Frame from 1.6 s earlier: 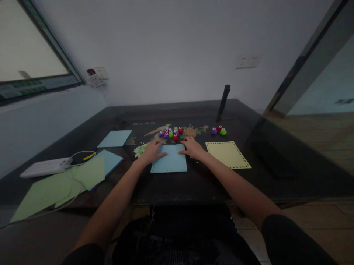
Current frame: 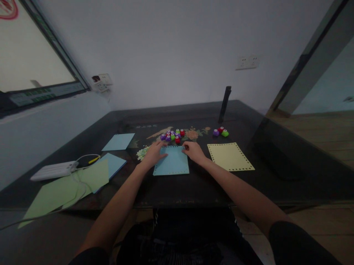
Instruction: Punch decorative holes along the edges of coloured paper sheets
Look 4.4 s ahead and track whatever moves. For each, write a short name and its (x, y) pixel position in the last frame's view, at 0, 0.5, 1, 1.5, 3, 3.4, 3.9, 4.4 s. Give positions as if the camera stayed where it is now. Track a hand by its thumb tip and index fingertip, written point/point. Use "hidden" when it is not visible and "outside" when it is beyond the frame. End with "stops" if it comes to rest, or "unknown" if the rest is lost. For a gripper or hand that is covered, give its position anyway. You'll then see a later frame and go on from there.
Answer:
light blue paper sheet with punched border: (172, 160) (172, 155) (179, 141) (177, 136) (207, 124) (209, 126) (205, 128) (203, 128)
small purple craft punch: (168, 138) hidden hidden hidden (164, 137) (184, 143) (187, 145) (188, 146)
left hand: (166, 154)/(167, 147) (164, 144)/(162, 136) (169, 148)/(170, 152) (169, 145)/(168, 149) (169, 140)/(167, 138) (187, 143)/(188, 140) (187, 145)/(187, 142) (190, 148)/(189, 145)
right hand: (183, 151)/(182, 149) (184, 144)/(187, 146) (191, 134)/(192, 135) (183, 150)/(184, 151) (205, 140)/(206, 141) (207, 143)/(208, 145) (204, 145)/(205, 146) (203, 146)/(204, 149)

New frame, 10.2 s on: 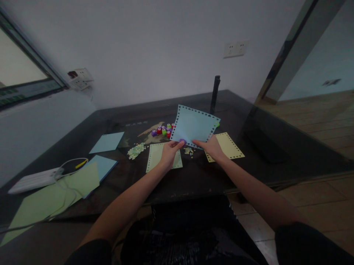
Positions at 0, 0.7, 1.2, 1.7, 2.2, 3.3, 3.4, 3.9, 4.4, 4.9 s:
light blue paper sheet with punched border: (194, 126) (195, 126) (194, 126) (196, 124) (198, 122) (195, 123) (195, 124) (228, 109) (242, 118) (235, 120)
small purple craft punch: (183, 141) (182, 141) (183, 142) (185, 143) (185, 150) (186, 145) (186, 146) (192, 144) (195, 126) (203, 124)
left hand: (184, 142)/(184, 142) (184, 142)/(184, 141) (184, 142)/(185, 142) (188, 144)/(188, 143) (187, 152)/(190, 144) (187, 150)/(188, 141) (188, 149)/(188, 141) (194, 147)/(193, 141) (201, 127)/(199, 126) (205, 123)/(203, 127)
right hand: (194, 141)/(195, 135) (193, 141)/(195, 131) (194, 141)/(195, 132) (195, 139)/(196, 133) (197, 138)/(198, 132) (199, 133)/(197, 132) (201, 133)/(199, 130) (233, 119)/(231, 116) (246, 127)/(245, 124) (241, 129)/(240, 126)

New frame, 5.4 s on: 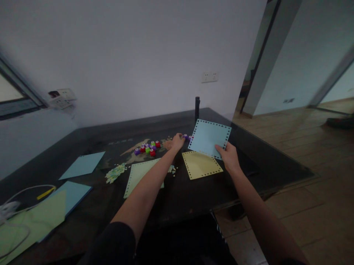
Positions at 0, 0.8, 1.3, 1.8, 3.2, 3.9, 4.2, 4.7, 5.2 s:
light blue paper sheet with punched border: (210, 138) (195, 152) (200, 159) (201, 162) (201, 162) (200, 163) (201, 163) (198, 163) (198, 163)
left hand: (185, 138)/(183, 135) (180, 158)/(181, 155) (185, 165)/(187, 164) (189, 167)/(191, 167) (189, 170)/(190, 166) (189, 170)/(190, 166) (189, 170)/(190, 166) (169, 160)/(171, 158) (140, 167)/(140, 161)
right hand: (215, 145)/(215, 142) (206, 150)/(206, 149) (210, 152)/(211, 147) (212, 155)/(211, 149) (212, 156)/(211, 150) (212, 157)/(211, 152) (212, 157)/(211, 153) (205, 152)/(204, 150) (154, 162)/(156, 157)

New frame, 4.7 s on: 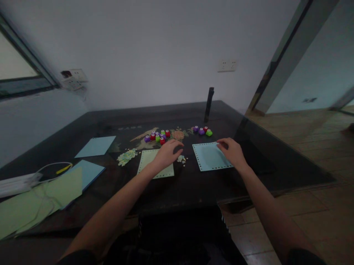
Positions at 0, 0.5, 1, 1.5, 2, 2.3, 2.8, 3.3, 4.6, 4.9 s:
light green paper sheet with punched border: (154, 162) (154, 162) (154, 162) (155, 163) (158, 151) (161, 145) (158, 142) (158, 143) (138, 132) (140, 131)
left hand: (181, 150)/(183, 148) (151, 154)/(151, 149) (155, 159)/(152, 150) (155, 159)/(152, 149) (148, 145)/(147, 140) (155, 153)/(158, 153) (156, 152)/(158, 152) (157, 156)/(159, 147) (149, 144)/(150, 142) (152, 146)/(152, 143)
right hand: (218, 145)/(216, 143) (165, 150)/(167, 146) (165, 157)/(167, 150) (167, 152)/(167, 148) (170, 141)/(170, 140) (174, 135)/(175, 135) (171, 137)/(172, 138) (170, 138)/(171, 138) (164, 138)/(164, 136) (166, 137)/(167, 134)

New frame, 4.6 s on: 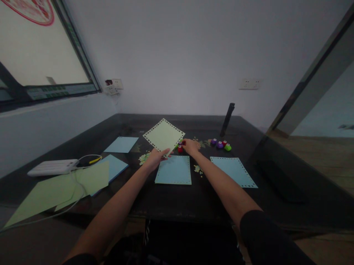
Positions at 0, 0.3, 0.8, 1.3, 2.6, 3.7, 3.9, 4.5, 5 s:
light green paper sheet with punched border: (164, 137) (167, 137) (186, 138) (186, 138) (188, 141) (191, 141) stops
small purple craft punch: hidden (186, 143) (202, 157) (201, 156) (201, 157) stops
left hand: (170, 150)/(170, 148) (173, 151)/(172, 149) (193, 153)/(192, 150) (193, 157)/(191, 152) (196, 160)/(194, 158) (196, 161)/(194, 160) (196, 161)/(195, 161) (196, 161)/(196, 157) (197, 161)/(197, 158)
right hand: (182, 146)/(181, 144) (184, 146)/(186, 143) (199, 161)/(199, 152) (201, 158)/(200, 153) (198, 161)/(201, 156) (198, 161)/(200, 159) stops

